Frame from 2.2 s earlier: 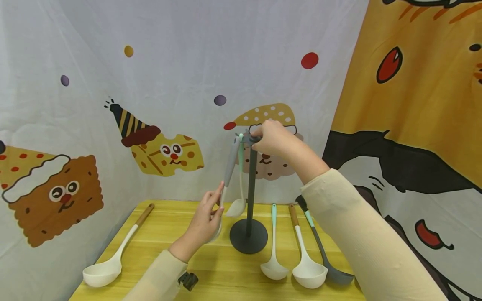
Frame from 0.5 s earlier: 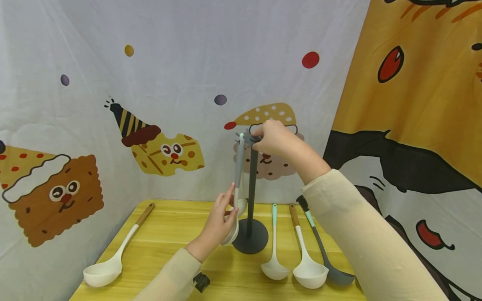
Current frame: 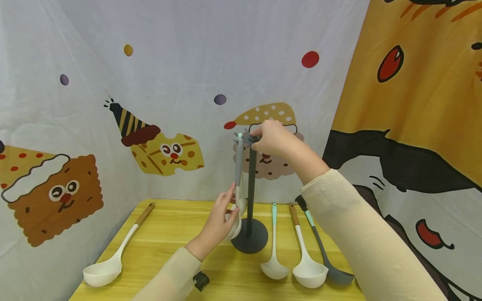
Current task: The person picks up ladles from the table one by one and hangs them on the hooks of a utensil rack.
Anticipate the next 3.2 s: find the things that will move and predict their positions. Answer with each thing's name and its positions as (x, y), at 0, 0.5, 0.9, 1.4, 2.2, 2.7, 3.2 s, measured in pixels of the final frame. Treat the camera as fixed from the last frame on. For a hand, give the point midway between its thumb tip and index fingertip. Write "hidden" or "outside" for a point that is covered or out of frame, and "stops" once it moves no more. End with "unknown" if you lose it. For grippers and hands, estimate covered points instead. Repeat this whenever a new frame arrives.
white ladle with wooden handle: (123, 246) (123, 246) (123, 246) (123, 246) (123, 246) (123, 246) (129, 235)
left hand: (238, 197) (233, 198) (223, 200) (205, 202) (171, 212) (154, 220) (144, 226)

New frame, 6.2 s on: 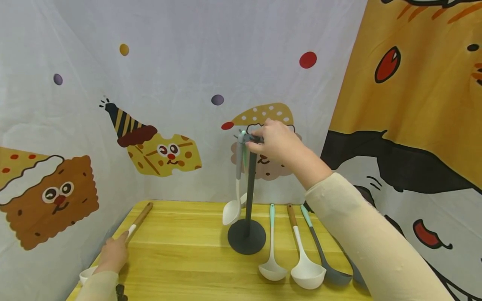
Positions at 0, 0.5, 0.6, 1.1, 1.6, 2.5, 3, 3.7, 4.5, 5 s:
white ladle with wooden handle: (127, 236) (135, 228) (138, 227) (150, 216) (163, 209) (178, 204) (182, 200) (193, 194) (205, 189) (210, 188)
left hand: (123, 240) (132, 233) (134, 232) (147, 221) (162, 213) (178, 208) (182, 205) (192, 202) (206, 198) (210, 197)

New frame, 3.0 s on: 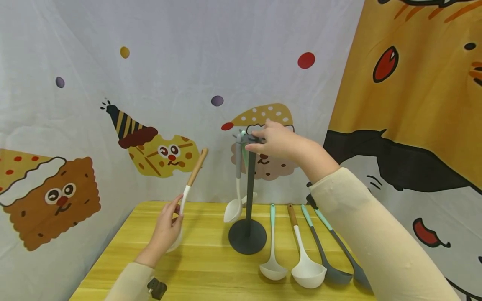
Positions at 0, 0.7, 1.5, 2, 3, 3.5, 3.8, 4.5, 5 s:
white ladle with wooden handle: (183, 200) (193, 193) (206, 189) (210, 187) (213, 186) (217, 187) (219, 189) (226, 190) (233, 191)
left hand: (183, 205) (193, 202) (206, 198) (210, 197) (215, 198) (218, 198) (221, 200) (229, 201) (236, 199)

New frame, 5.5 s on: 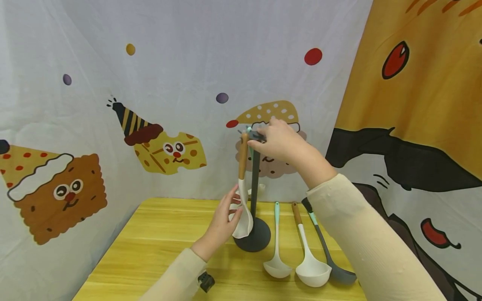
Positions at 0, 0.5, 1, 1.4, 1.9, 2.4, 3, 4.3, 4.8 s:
left hand: (241, 197) (233, 188) (228, 160) (234, 145) (237, 126) (245, 125) (246, 133) (257, 137) (257, 138)
right hand: (254, 137) (254, 136) (252, 136) (251, 137) (269, 141) (284, 177) (284, 217) unknown

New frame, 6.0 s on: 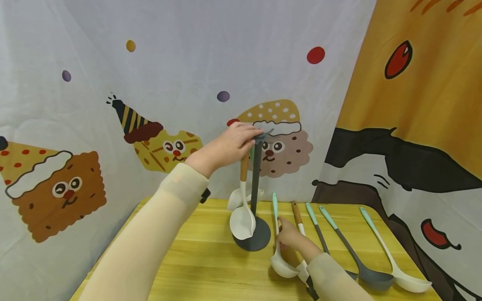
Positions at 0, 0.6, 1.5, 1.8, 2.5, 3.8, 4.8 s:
white ladle with mint handle: (277, 234) (278, 217) (278, 200) (279, 196) (280, 192) (273, 187) (272, 186)
right hand: (280, 229) (281, 214) (279, 201) (280, 197) (281, 195) (276, 191) (273, 188)

